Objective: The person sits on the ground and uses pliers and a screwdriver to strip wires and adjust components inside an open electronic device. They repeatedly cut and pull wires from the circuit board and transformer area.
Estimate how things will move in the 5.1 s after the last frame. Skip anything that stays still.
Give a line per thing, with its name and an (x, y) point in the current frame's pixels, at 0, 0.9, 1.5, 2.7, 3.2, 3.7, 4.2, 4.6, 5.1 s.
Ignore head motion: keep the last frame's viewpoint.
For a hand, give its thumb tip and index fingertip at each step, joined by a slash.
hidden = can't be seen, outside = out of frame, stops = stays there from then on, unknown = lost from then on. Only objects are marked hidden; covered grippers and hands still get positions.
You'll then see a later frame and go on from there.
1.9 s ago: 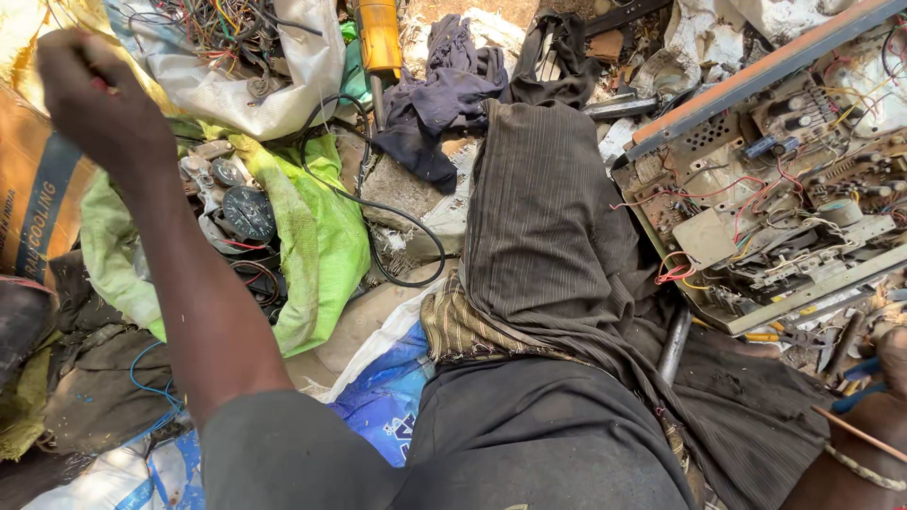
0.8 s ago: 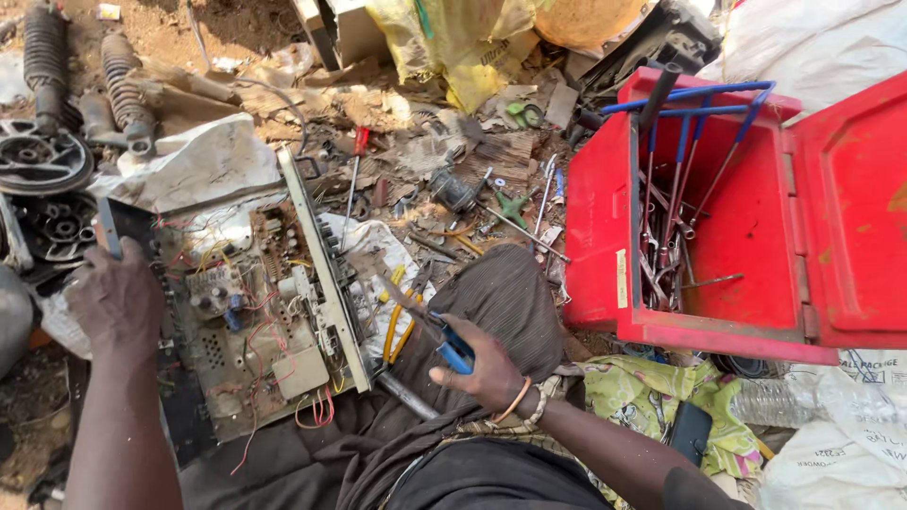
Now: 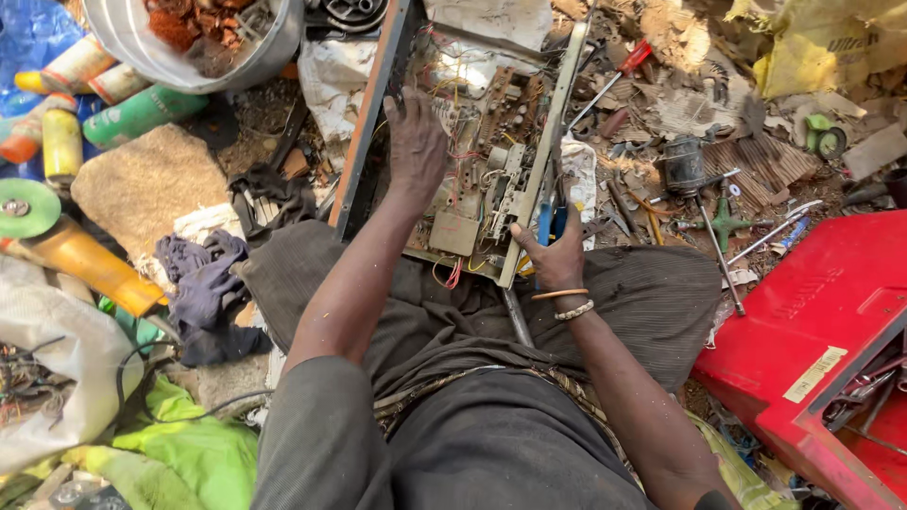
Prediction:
blue-handled metal snips: (556, 201) (493, 129) (470, 66) (455, 93) (466, 99) (456, 116) (461, 128) (427, 139) (489, 109)
left hand: (431, 141)/(422, 126) (450, 161)/(416, 133) (433, 169)/(421, 139) (464, 149)/(452, 122) (463, 153)/(459, 134) (463, 154)/(459, 135) (484, 206)/(478, 175) (490, 209)/(487, 185) (473, 202)/(464, 181)
right hand: (513, 231)/(562, 203) (543, 160)/(531, 104) (486, 102)/(492, 56) (496, 103)/(481, 65) (514, 99)/(507, 73) (483, 131)/(496, 117) (501, 143)/(488, 92) (460, 165)/(449, 113) (523, 137)/(531, 85)

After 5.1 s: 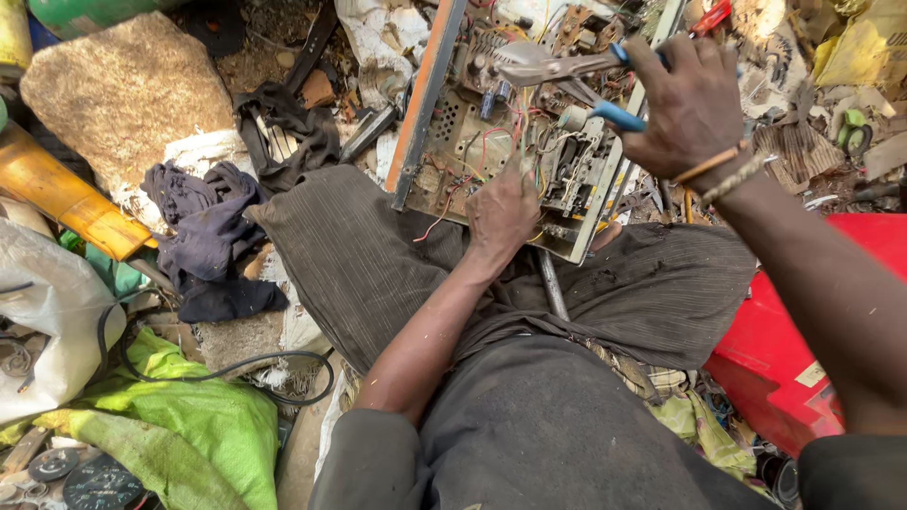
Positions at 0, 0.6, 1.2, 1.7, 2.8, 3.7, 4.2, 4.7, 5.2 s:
open electronic device chassis: (527, 120) (533, 103) (518, 107) stops
blue-handled metal snips: (574, 76) (672, 151) (670, 158) (656, 133) (577, 70) (566, 52) (581, 64) (570, 28) (531, 4)
yellow wire strands: hidden (558, 16) outside (520, 20) (539, 35) (532, 28) (523, 37) hidden hidden
left hand: (525, 177)/(517, 151) (488, 12)/outside (529, 19)/(527, 26) outside (513, 38)/(504, 41) outside (503, 26)/(502, 25) (517, 12)/(509, 11) (519, 15)/(512, 1)
right hand: (606, 116)/(634, 58) (639, 186)/(699, 148) (639, 188)/(699, 155) (632, 165)/(693, 123) (594, 106)/(628, 42) (608, 90)/(611, 23) (625, 108)/(625, 30) (617, 26)/outside outside

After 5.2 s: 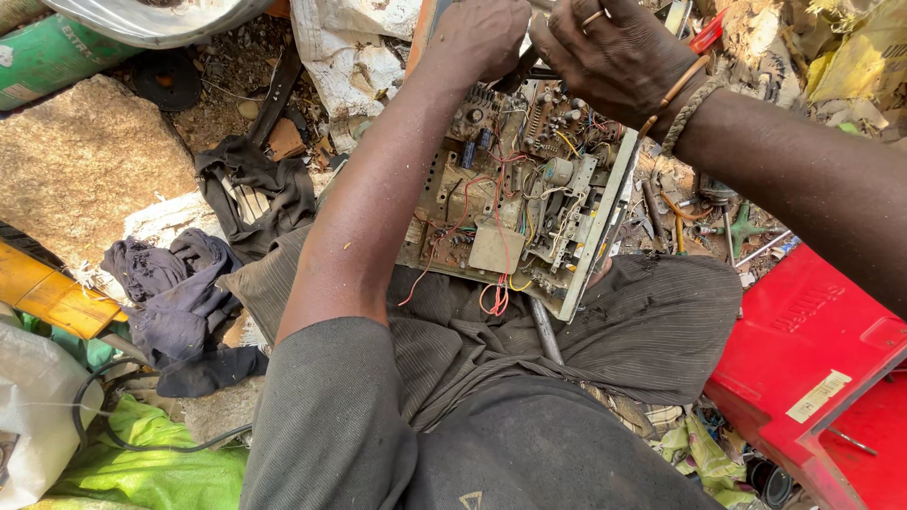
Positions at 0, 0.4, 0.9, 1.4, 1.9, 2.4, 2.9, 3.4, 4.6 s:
blue-handled metal snips: (533, 60) (540, 63) (581, 105) (547, 80) (541, 70) (631, 122) (541, 41) (516, 40) (624, 18)
yellow wire strands: hidden hidden (513, 73) (525, 65) (540, 55) (556, 44) hidden hidden outside
left hand: (515, 46)/(506, 31) (502, 30)/(503, 16) (495, 65)/(490, 43) (505, 55)/(492, 39) (506, 39)/(503, 30) (545, 33)/(534, 35) (542, 59)/(549, 59) (548, 71)/(550, 80) outside
right hand: (567, 45)/(557, 6) (585, 33)/(585, 8) (627, 153)/(639, 87) (585, 122)/(596, 63) (579, 108)/(582, 51) (682, 179)/(700, 110) (588, 86)/(605, 5) (562, 70)/outside (659, 65)/outside

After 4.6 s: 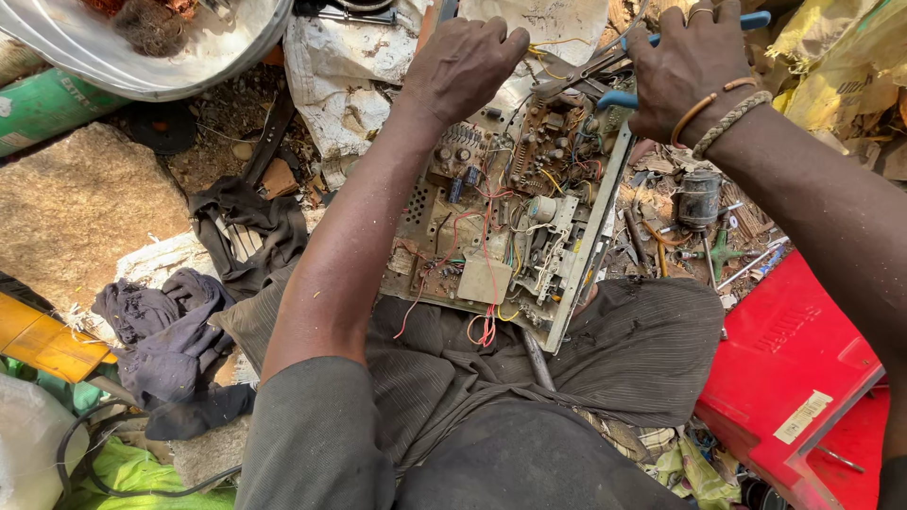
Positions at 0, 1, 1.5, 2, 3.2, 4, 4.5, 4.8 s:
blue-handled metal snips: (595, 74) (640, 205) (695, 217) (690, 219) (668, 136) (520, 19) (509, 23) (511, 24)
yellow wire strands: (541, 47) outside outside hidden hidden hidden hidden hidden
left hand: (504, 44)/(504, 46) outside outside unknown
right hand: (630, 116)/(649, 42) (632, 267)/(670, 235) (657, 250)/(678, 243) (651, 265)/(695, 227) (655, 201)/(709, 130) (589, 31)/outside (564, 43)/(576, 11) (570, 30)/(587, 17)

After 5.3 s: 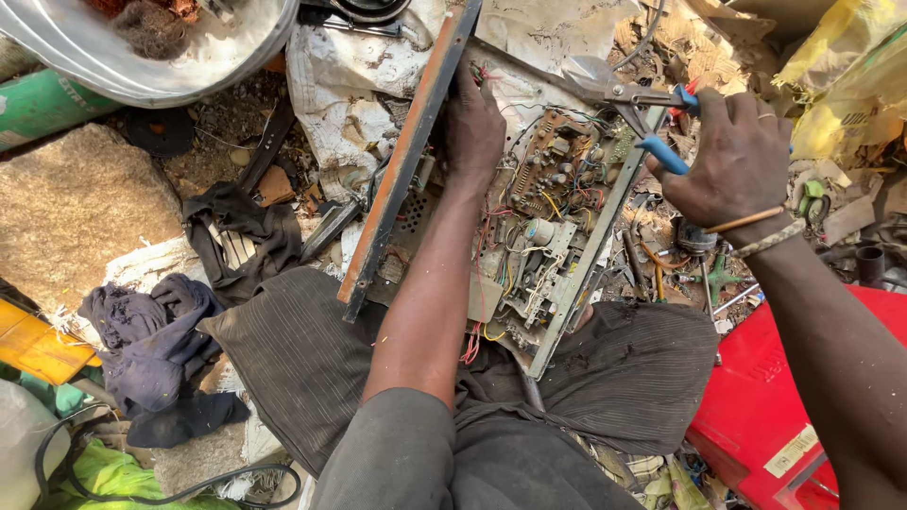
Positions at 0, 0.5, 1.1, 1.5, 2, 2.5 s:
blue-handled metal snips: (638, 105) (567, 65) (529, 56) (531, 53) stops
left hand: (490, 100)/(468, 64) (518, 125)/(528, 96) (519, 120)/(523, 102) (482, 102)/(483, 74) (482, 105)/(478, 80) (487, 108)/(488, 81)
right hand: (649, 158)/(707, 105) (625, 79)/(633, 15) (566, 79)/(587, 0) (568, 75)/(589, 7) (577, 62)/(590, 1) (566, 61)/(588, 1)

